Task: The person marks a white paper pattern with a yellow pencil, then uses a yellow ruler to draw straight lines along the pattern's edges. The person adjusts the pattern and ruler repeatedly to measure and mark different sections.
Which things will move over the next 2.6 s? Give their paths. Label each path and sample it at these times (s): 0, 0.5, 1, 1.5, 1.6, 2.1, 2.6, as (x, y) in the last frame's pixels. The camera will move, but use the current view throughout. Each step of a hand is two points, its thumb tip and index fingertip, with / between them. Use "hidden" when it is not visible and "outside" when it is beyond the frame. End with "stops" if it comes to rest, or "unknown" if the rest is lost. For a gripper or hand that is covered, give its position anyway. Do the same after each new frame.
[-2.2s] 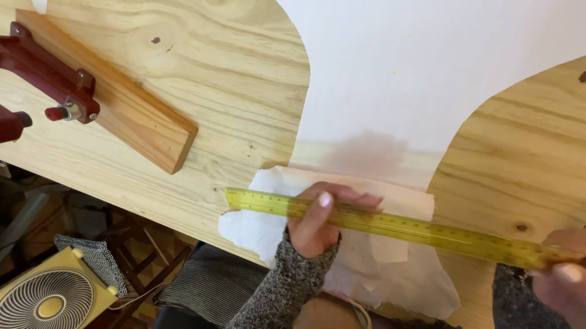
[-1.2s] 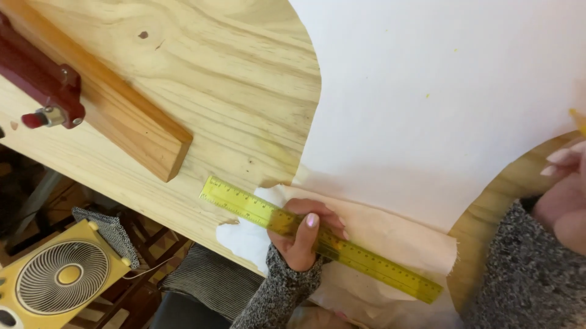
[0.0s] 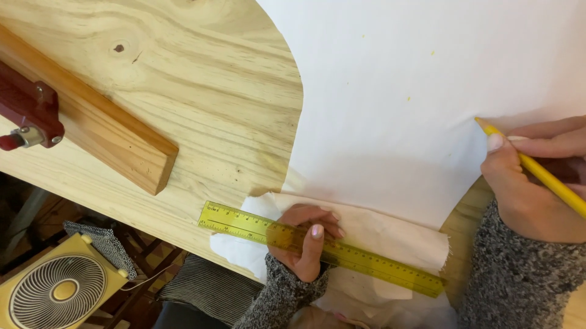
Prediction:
yellow pencil: (539, 172) (542, 170) (541, 169) (552, 170) (550, 172) (543, 170) hidden
right hand: (501, 137)/(500, 137) (514, 133)/(500, 138) (504, 141)/(506, 141) (517, 148)/(518, 144) (516, 137)/(526, 147) (507, 150)/(513, 142) unknown

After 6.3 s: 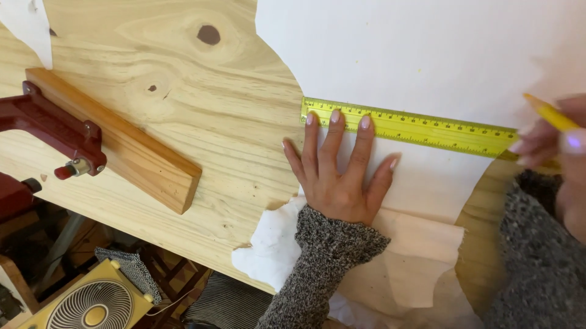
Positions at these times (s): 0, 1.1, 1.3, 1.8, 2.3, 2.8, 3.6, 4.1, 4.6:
yellow transparent ruler: (432, 132) (422, 132) (423, 132) (420, 131) (417, 131) (415, 143) stops
yellow pencil: (555, 116) (526, 92) (526, 94) (550, 128) (538, 134) (540, 134) (539, 131) (539, 129) (545, 125)
left hand: (396, 155)/(368, 123) (389, 155)/(363, 122) (388, 154)/(363, 122) (388, 154)/(363, 123) (388, 155)/(363, 123) (375, 164)/(359, 138) (468, 190)/(456, 147) (468, 191)/(456, 148) (463, 194)/(455, 149)
right hand: (569, 143)/(533, 118) (550, 90)/(528, 97) (548, 93)/(529, 98) (516, 113)/(505, 121) (502, 122)/(484, 123) (495, 124)/(477, 114) (501, 123)/(487, 116) (496, 119)/(477, 113) (517, 116)/(503, 114)

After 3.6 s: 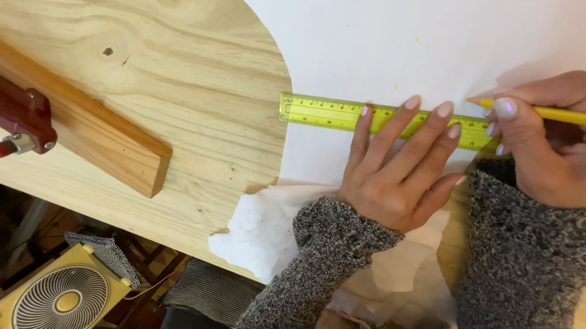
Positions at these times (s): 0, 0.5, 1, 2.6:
yellow pencil: (542, 112) (542, 111) (545, 108) (579, 91)
right hand: (503, 103)/(487, 95) (498, 98)/(476, 92) (518, 97)/(501, 95) (532, 165)/(581, 77)

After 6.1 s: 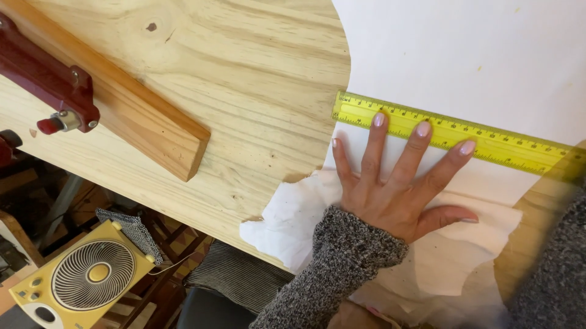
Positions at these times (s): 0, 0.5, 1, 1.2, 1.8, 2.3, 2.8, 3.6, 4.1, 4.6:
yellow transparent ruler: (462, 137) (463, 137) (456, 139) (450, 138) (442, 139) (454, 138) (450, 139) (449, 142) (454, 139) (467, 144)
yellow pencil: hidden hidden (528, 118) (486, 129) (471, 125) (483, 125) (521, 120) (534, 118) (547, 105) (573, 116)
left hand: (485, 224)/(466, 146) (484, 225)/(467, 144) (485, 220)/(464, 148) (463, 215)/(449, 165) (453, 222)/(439, 170) (464, 218)/(442, 164) (479, 213)/(458, 150) stops

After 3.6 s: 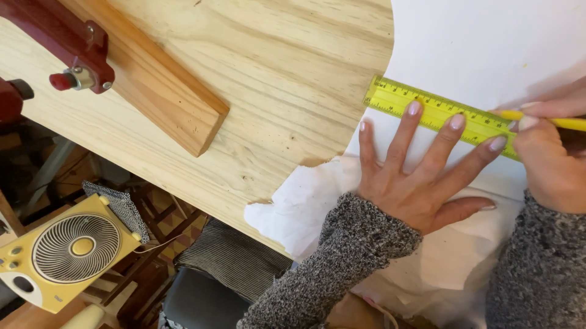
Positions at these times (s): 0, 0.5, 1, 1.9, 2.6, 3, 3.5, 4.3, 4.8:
yellow transparent ruler: (486, 133) (493, 129) (505, 136) (498, 134) (498, 134) (494, 132) (489, 132) (483, 141) (482, 136)
yellow pencil: (557, 122) outside outside outside outside outside outside outside outside
left hand: (504, 207)/(496, 141) (504, 201)/(497, 136) (502, 204)/(497, 138) (500, 203)/(497, 139) (501, 204)/(497, 139) (501, 204)/(496, 138) (501, 205)/(495, 141) (483, 196)/(482, 148) (483, 190)/(483, 145)
right hand: (523, 122)/(497, 119) (538, 113)/(503, 106) unknown

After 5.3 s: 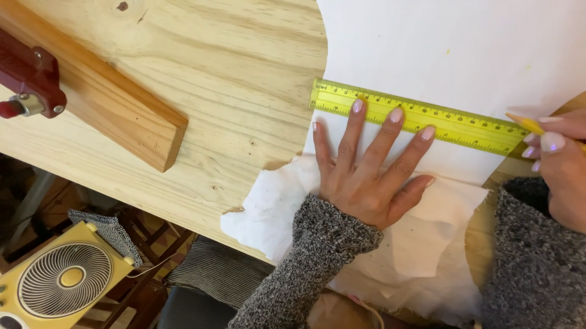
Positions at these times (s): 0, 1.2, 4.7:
yellow transparent ruler: (440, 123) (433, 119) (525, 34)
yellow pencil: (540, 131) (512, 148) hidden
left hand: (435, 177)/(427, 132) (435, 171)/(426, 132) (516, 145)/(514, 43)
right hand: (554, 136)/(543, 124) (455, 127)/(448, 118) unknown

